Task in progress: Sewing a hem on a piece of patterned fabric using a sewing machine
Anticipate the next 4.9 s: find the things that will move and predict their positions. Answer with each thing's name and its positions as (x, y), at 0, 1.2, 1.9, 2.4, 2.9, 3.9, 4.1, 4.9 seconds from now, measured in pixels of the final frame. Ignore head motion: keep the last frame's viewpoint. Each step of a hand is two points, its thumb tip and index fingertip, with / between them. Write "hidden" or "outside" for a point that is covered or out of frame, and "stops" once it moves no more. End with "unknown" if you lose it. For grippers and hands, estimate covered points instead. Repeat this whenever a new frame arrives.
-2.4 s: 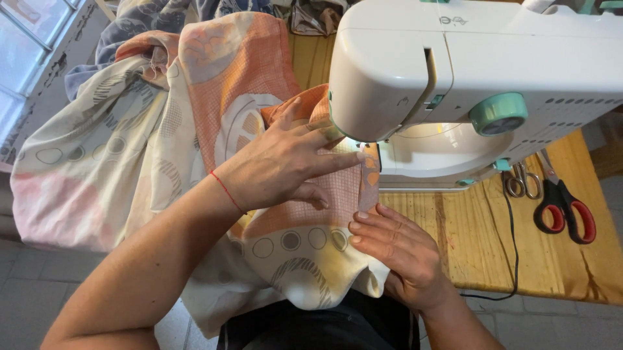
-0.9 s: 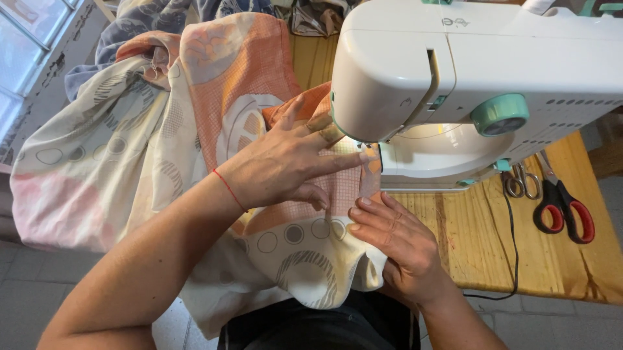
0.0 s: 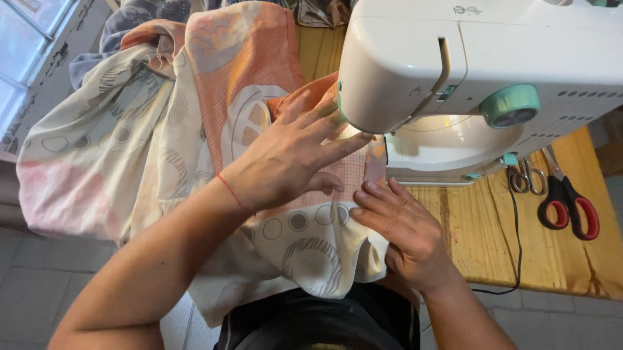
orange and cream patterned fabric: (228, 148) (229, 161) stops
left hand: (336, 193)/(367, 141) (359, 237)/(351, 247) (371, 243)/(360, 252) (371, 259)/(362, 244) (370, 266)/(362, 260) (368, 264)/(367, 268) (365, 263)/(365, 268) (356, 255)/(358, 264)
right hand: (376, 234)/(356, 213) (358, 295)/(339, 293) (338, 325)/(348, 323) (407, 250)/(392, 230) (350, 319)/(345, 327) (381, 268)/(361, 252) (375, 275)/(357, 256) (367, 274)/(355, 273)

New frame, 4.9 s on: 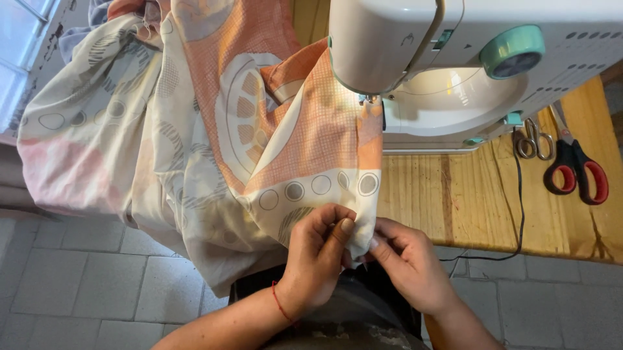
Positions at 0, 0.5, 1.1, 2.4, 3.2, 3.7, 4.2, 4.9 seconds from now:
left hand: (353, 219)/(356, 228) (367, 229)/(353, 244) (356, 229)/(337, 225) (350, 233)/(344, 231) (345, 230)/(341, 238) (352, 235)/(352, 243) stops
right hand: (365, 238)/(353, 238) (351, 253)/(352, 264) (344, 266)/(349, 269) (340, 271)/(343, 273) (336, 283)/(349, 269) (363, 238)/(341, 242) (374, 247)/(376, 246) (381, 237)/(369, 224)

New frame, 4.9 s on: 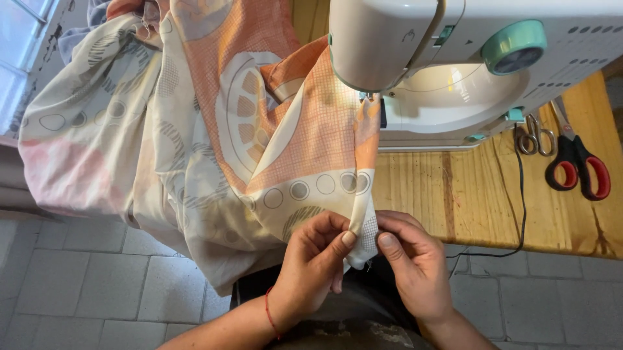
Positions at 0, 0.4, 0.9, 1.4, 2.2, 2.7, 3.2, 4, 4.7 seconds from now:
left hand: (353, 233)/(351, 240) (359, 233)/(358, 243) (362, 234)/(360, 243) (367, 236)/(364, 246) (365, 232)/(372, 240) (371, 238)/(379, 242) (343, 146)/(363, 146) (365, 111)/(357, 127) (364, 108)/(356, 123)
right hand: (383, 233)/(370, 220) (378, 234)/(369, 226) (373, 238)/(364, 239) (375, 232)/(368, 244) (379, 234)/(371, 221) (372, 237)/(363, 237) (383, 230)/(377, 239) stops

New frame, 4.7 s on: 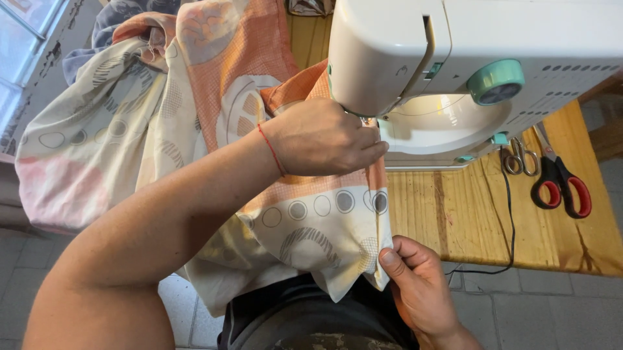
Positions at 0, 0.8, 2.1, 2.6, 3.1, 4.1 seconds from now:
left hand: (361, 133)/(353, 147) (360, 138)/(350, 150) (357, 149)/(366, 144) (358, 148)/(372, 147) (353, 148)/(369, 147) (321, 188)/(368, 134)
right hand: (382, 250)/(376, 262) (382, 250)/(374, 260) (353, 271)/(345, 254) (351, 268)/(351, 259) (351, 271)/(351, 263) (360, 271)/(350, 257)

